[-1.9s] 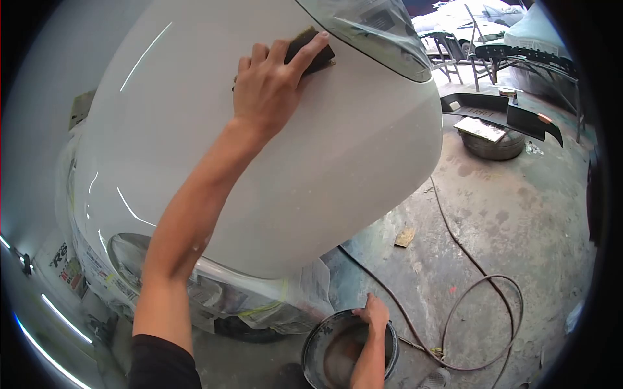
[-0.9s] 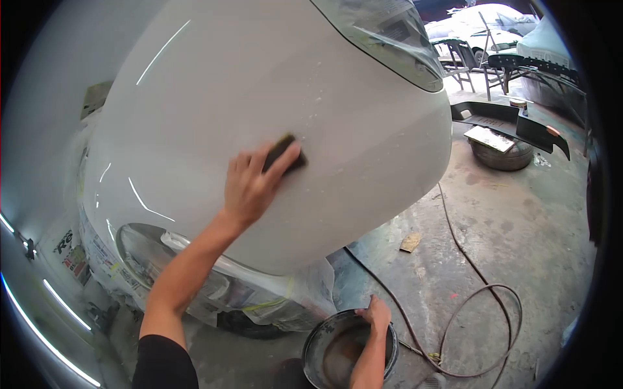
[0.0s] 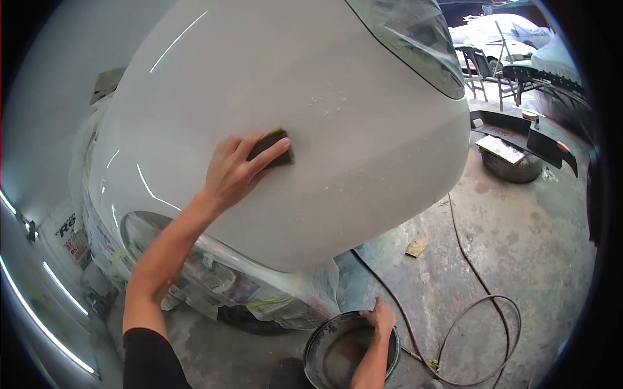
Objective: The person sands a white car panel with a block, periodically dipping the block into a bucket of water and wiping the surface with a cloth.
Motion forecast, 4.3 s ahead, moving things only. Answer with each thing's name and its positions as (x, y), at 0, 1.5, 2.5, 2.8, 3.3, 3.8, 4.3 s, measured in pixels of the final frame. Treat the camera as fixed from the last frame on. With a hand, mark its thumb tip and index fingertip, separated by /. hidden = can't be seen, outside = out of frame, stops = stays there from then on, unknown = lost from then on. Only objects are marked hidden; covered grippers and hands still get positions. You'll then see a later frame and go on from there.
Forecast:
black and yellow sanding block: (257, 153) (291, 79) (349, 151) (370, 95) (331, 145) (307, 145) (355, 77)
left hand: (269, 166)/(287, 141) (297, 94)/(327, 66) (351, 151)/(382, 128) (371, 109)/(400, 82) (339, 156)/(359, 127) (317, 147)/(343, 125) (357, 94)/(388, 70)

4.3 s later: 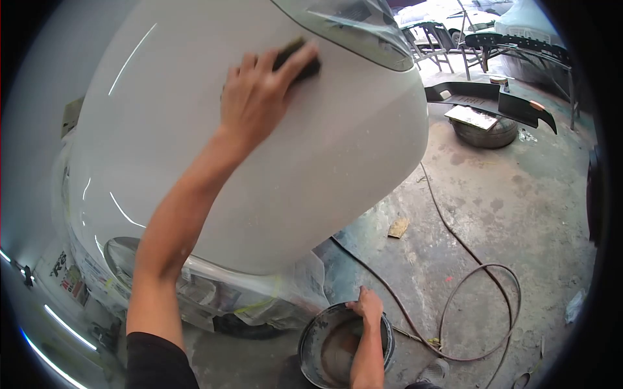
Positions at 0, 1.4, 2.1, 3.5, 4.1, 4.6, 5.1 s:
black and yellow sanding block: (281, 70) (240, 140) (258, 85) (172, 138) (225, 52) (265, 67) (275, 120)
left hand: (289, 87)/(314, 55) (255, 138)/(271, 109) (269, 95)/(286, 61) (190, 144)/(198, 122) (230, 72)/(246, 40) (272, 83)/(299, 52) (277, 131)/(303, 103)

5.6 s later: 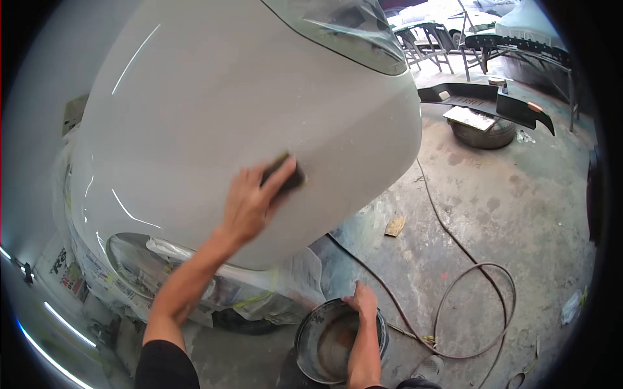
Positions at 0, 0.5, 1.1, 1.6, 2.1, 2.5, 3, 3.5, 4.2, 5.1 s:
black and yellow sanding block: (274, 182) (363, 262) (382, 279) (381, 280) (382, 279) (380, 278) (378, 279) (376, 276) (350, 332) (341, 337)
blue cloth: hidden hidden hidden hidden (332, 353) (181, 142) (317, 78) (214, 198) (305, 323) (304, 324)
left hand: (283, 192)/(296, 161) (356, 269)/(349, 246) (355, 366)/(350, 354) (364, 358)/(362, 364) (335, 356)/(343, 354) (184, 149)/(182, 111) (336, 91)/(352, 63) (219, 209)/(231, 198) (307, 326)/(304, 315) (310, 328)/(303, 316)
right hand: (343, 297)/(358, 286) (357, 267)/(367, 254) (377, 274)/(394, 270) (378, 275)/(394, 273) (381, 273)/(391, 272) (377, 273)/(389, 271) (375, 272)/(386, 271) (372, 272)/(381, 268) (347, 333)/(354, 325) (335, 351)/(341, 334)

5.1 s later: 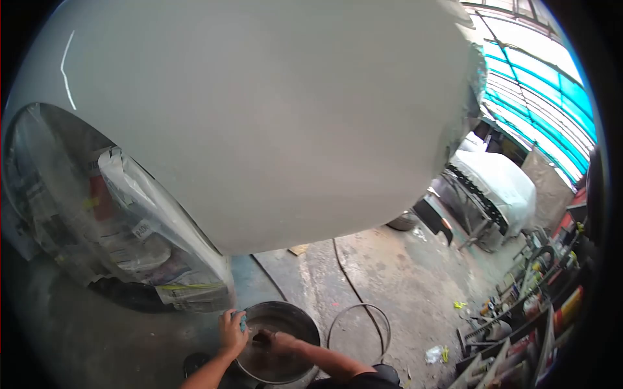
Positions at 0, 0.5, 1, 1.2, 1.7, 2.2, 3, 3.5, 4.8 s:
black and yellow sanding block: (265, 337) (328, 169) (320, 100) (345, 154) (345, 138) (335, 122) (307, 90) (293, 68) (303, 41)
right hand: (263, 351)/(261, 334) (327, 184)/(312, 155) (320, 127)/(301, 91) (339, 155)/(324, 143) (335, 146)/(313, 125) (325, 129)/(296, 109) (301, 112)/(273, 81) (283, 78)/(264, 30) (295, 56)/(265, 12)

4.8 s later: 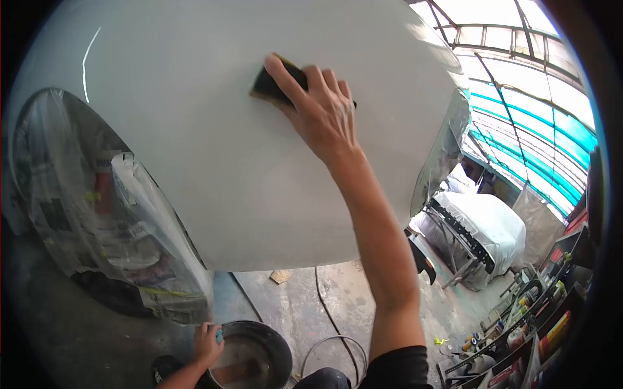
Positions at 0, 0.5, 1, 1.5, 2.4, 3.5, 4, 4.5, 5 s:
black and yellow sanding block: (295, 89) (300, 110) (331, 181) (341, 182) (360, 153) (275, 85) (274, 94) (268, 119) (293, 145)
right hand: (288, 100)/(267, 63) (290, 123)/(269, 93) (321, 186)/(308, 169) (321, 176)/(313, 157) (341, 150)/(332, 124) (266, 89)/(248, 48) (263, 103)/(245, 67) (261, 125)/(238, 93) (289, 151)/(266, 129)

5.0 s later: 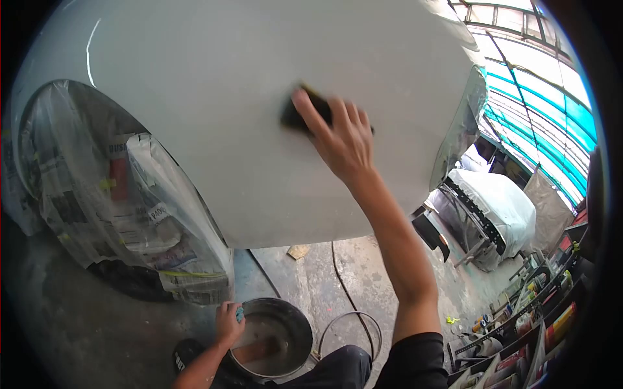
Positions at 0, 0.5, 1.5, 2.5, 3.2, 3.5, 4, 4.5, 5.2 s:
black and yellow sanding block: (320, 117) (336, 134) (368, 133) (348, 167) (264, 53) (296, 93) (355, 146) (345, 105) (319, 69)
right hand: (314, 123)/(293, 100) (336, 137)/(322, 113) (356, 131)/(343, 105) (343, 170)/(323, 158) (267, 75)/(242, 37) (285, 105)/(265, 69) (345, 151)/(332, 131) (333, 116)/(316, 86) (308, 78)/(283, 50)

